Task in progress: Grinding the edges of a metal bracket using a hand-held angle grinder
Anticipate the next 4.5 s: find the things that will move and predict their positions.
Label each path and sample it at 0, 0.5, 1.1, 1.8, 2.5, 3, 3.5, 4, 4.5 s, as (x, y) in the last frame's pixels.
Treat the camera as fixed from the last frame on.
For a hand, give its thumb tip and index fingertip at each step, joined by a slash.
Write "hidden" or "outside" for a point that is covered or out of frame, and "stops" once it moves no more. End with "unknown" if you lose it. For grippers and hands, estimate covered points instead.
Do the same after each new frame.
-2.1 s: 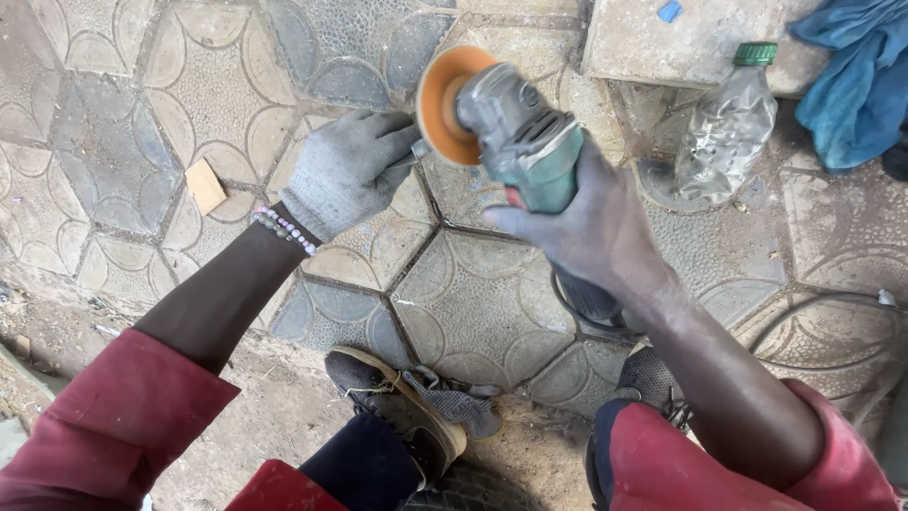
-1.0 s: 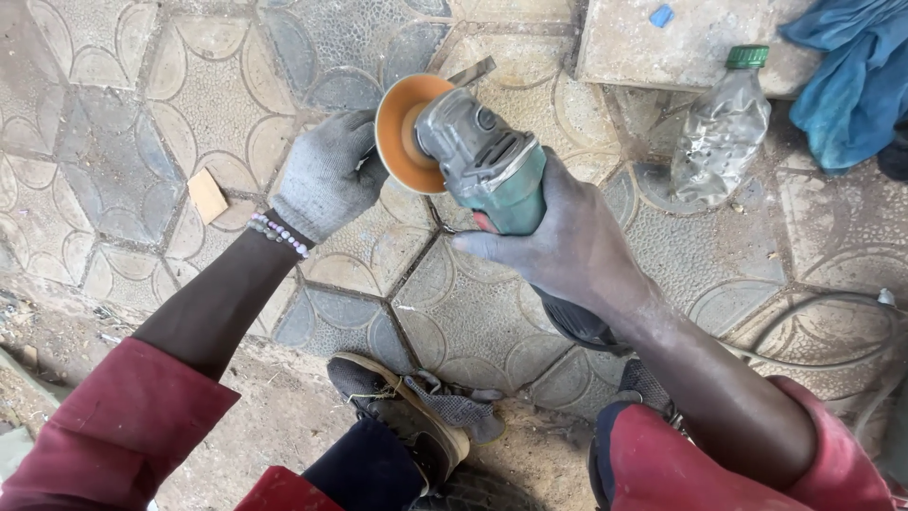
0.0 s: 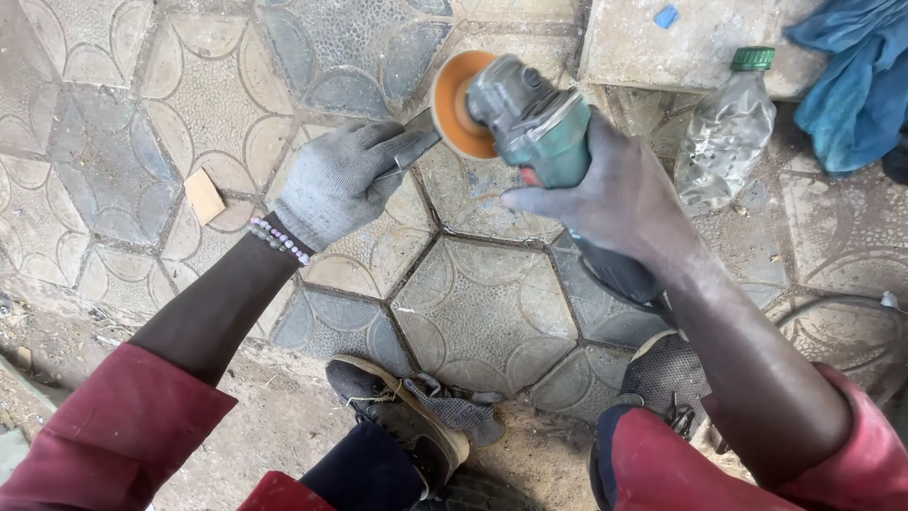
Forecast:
green angle grinder with orange disc: (553, 153) (538, 149) (566, 124) (565, 129) (565, 121) (526, 153) (496, 187) (542, 160) (572, 153)
flat metal bracket: (426, 131) (414, 137) (419, 129) (418, 129) (416, 130) (394, 123) (467, 90) (407, 113) (413, 132)
left hand: (399, 165)/(417, 131) (399, 166)/(420, 133) (391, 162)/(400, 139) (391, 161)/(402, 140) (387, 160)/(400, 141) (386, 150)/(400, 129) (385, 156)/(387, 152) (390, 149)/(394, 127) (390, 161)/(397, 147)
right hand: (503, 199)/(545, 128) (490, 200)/(525, 125) (514, 154)/(551, 103) (506, 163)/(542, 104) (511, 151)/(550, 102) (478, 194)/(513, 128) (450, 245)/(488, 151) (493, 201)/(529, 141) (516, 188)/(544, 149)

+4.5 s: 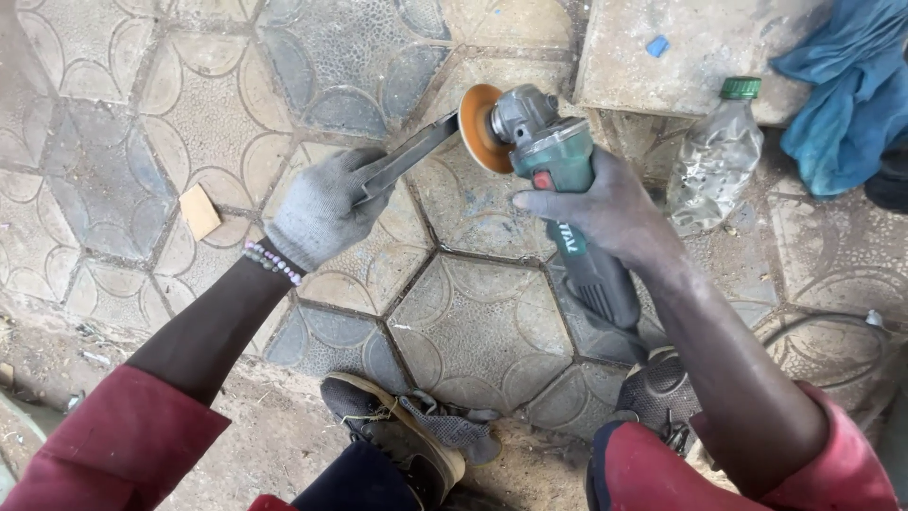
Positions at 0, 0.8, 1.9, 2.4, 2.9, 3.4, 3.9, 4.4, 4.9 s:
green angle grinder with orange disc: (567, 176) (595, 191) (496, 269) (532, 227) (541, 208) (535, 215) (544, 203) (522, 233) (473, 289)
flat metal bracket: (411, 152) (410, 164) (419, 161) (410, 173) (410, 176) (411, 178) (410, 177) (404, 181) (418, 166)
left hand: (389, 180)/(396, 167) (374, 208)/(392, 181) (365, 225)/(394, 184) (357, 234)/(403, 182) (358, 238)/(404, 180) (359, 235)/(405, 179) (363, 228)/(402, 181) (364, 231)/(401, 181) (371, 234)/(388, 196)
right hand: (514, 210)/(540, 172) (542, 201)/(577, 171) (456, 310)/(486, 253) (476, 260)/(510, 220) (491, 236)/(522, 201) (485, 244)/(515, 203) (491, 231)/(522, 191) (470, 269)/(499, 222) (443, 337)/(460, 270)

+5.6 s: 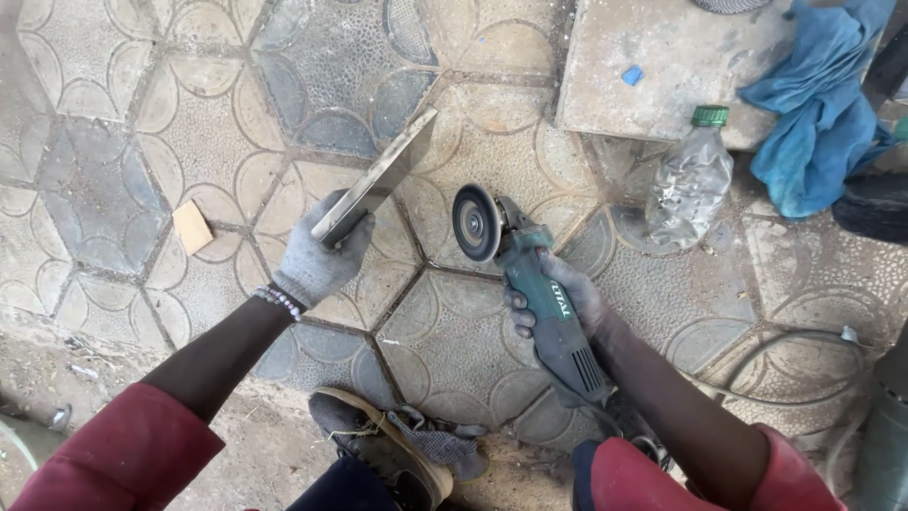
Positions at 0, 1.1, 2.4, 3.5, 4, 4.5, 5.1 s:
green angle grinder with orange disc: (536, 284) (553, 294) (503, 317) stops
flat metal bracket: (380, 173) (374, 167) (407, 160) (404, 171) (406, 175) (394, 182) (432, 152)
small blue piece of polishing compound: (631, 75) (631, 75) hidden (426, 135) (428, 145) hidden hidden
left hand: (374, 218)/(370, 203) (343, 222)/(339, 210) (376, 204)/(378, 197) (384, 219)/(379, 206) (383, 219)/(380, 206) (382, 220)/(385, 214) (376, 221)/(378, 222)
right hand: (545, 255)/(504, 279) (548, 310)/(531, 297) (617, 75)/(641, 67) (472, 151)/(439, 130) (484, 179)/(432, 139) (465, 210)/(400, 152) (427, 235)/(356, 178)

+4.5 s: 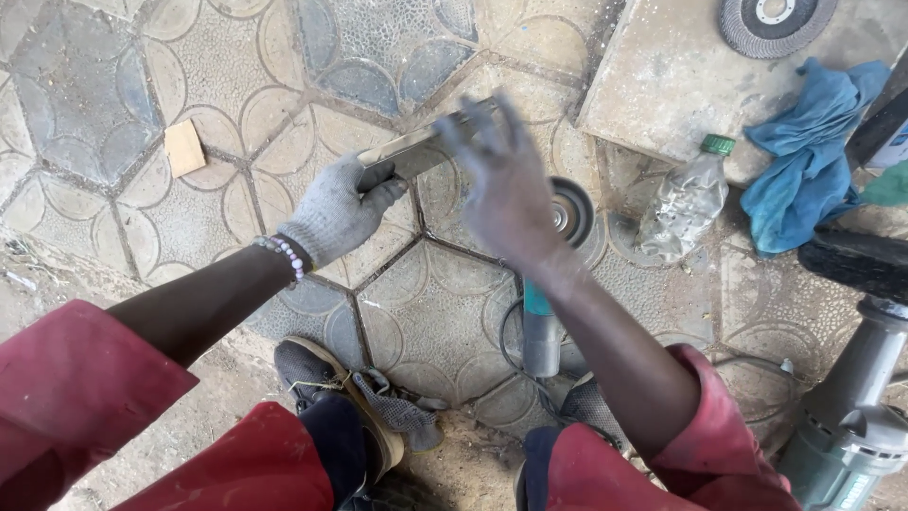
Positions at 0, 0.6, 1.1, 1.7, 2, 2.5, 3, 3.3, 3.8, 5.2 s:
green angle grinder with orange disc: (539, 291) (539, 291) (539, 291) (539, 291) (539, 291) (539, 291) (539, 291) (539, 291) (539, 291) (586, 296)
flat metal bracket: (418, 149) (461, 129) (469, 126) (416, 149) (418, 148) (416, 148) (428, 142) stops
small blue piece of polishing compound: hidden hidden hidden hidden hidden hidden (491, 103) (652, 93) stops
right hand: (485, 189)/(438, 119) (446, 205)/(393, 132) (434, 211)/(389, 133) (476, 194)/(440, 121) (473, 187)/(443, 117) (471, 183)/(434, 111) (507, 104)/(504, 92) (595, 91)/(591, 82) (505, 136)/(508, 122) (571, 298)/(570, 246)

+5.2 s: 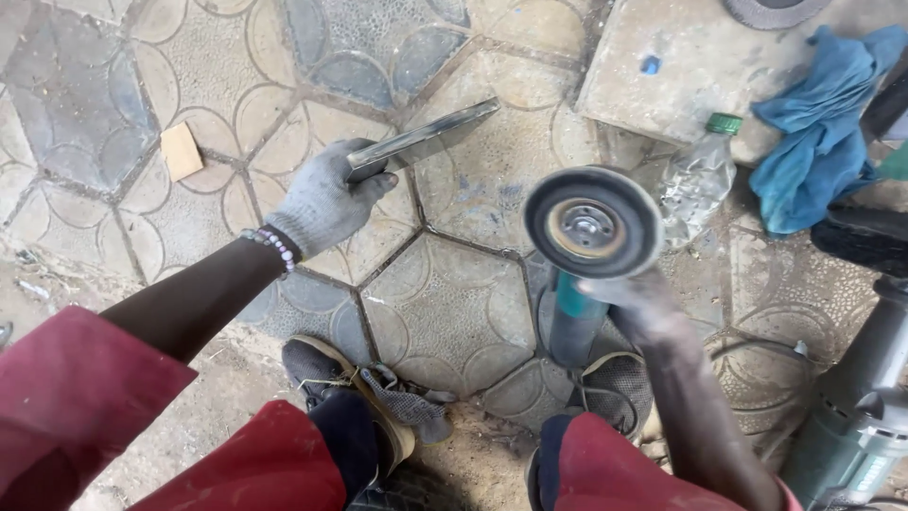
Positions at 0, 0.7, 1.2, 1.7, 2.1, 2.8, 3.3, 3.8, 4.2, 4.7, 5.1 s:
green angle grinder with orange disc: (579, 284) (578, 285) (554, 252) (540, 240) (561, 227) (564, 234) (575, 227) (552, 243) (553, 244) (613, 198) (600, 168)
flat metal bracket: (424, 136) (428, 144) (426, 152) (430, 163) (429, 167) (432, 171) (434, 169) (431, 170) (430, 173) (429, 165) (428, 165)
left hand: (391, 185)/(386, 161) (393, 183)/(390, 157) (389, 184)/(393, 157) (387, 191)/(403, 168) (384, 191)/(411, 168) (365, 194)/(415, 171) (364, 197)/(415, 173) (360, 202)/(417, 173) (358, 205)/(414, 175) (370, 192)/(399, 168) (376, 192)/(398, 166)
right hand: (571, 285)/(569, 233) (608, 291)/(596, 238) (539, 271)/(569, 225) (504, 266)/(563, 226) (512, 249)/(565, 222) (505, 254)/(555, 224) (511, 244)/(558, 218) (476, 272)/(531, 232) (481, 283)/(537, 241) (556, 232)/(597, 204) (542, 195)/(603, 170)

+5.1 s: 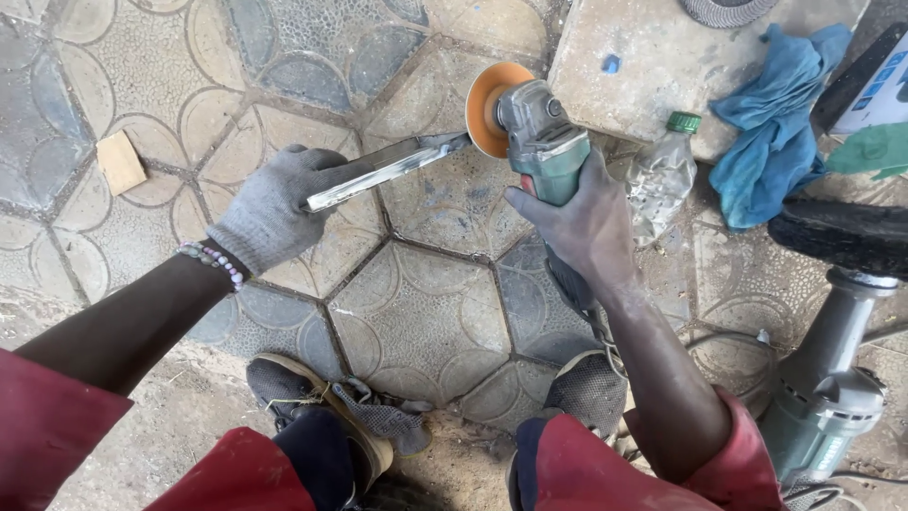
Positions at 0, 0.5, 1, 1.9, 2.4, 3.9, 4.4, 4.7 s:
green angle grinder with orange disc: (555, 176) (543, 180) (548, 186) (541, 241) (522, 238) (464, 288) (482, 279) (508, 245)
left hand: (337, 195)/(359, 167) (327, 197)/(368, 169) (330, 194)/(370, 168) (328, 191)/(366, 165) (315, 197)/(371, 167) (311, 212)/(372, 171) stops
right hand: (509, 193)/(569, 164) (500, 197)/(560, 164) (499, 200)/(560, 172) (480, 257)/(524, 221) (474, 256)/(508, 224) (418, 318)/(457, 264) (432, 309)/(478, 259) (452, 265)/(502, 225)

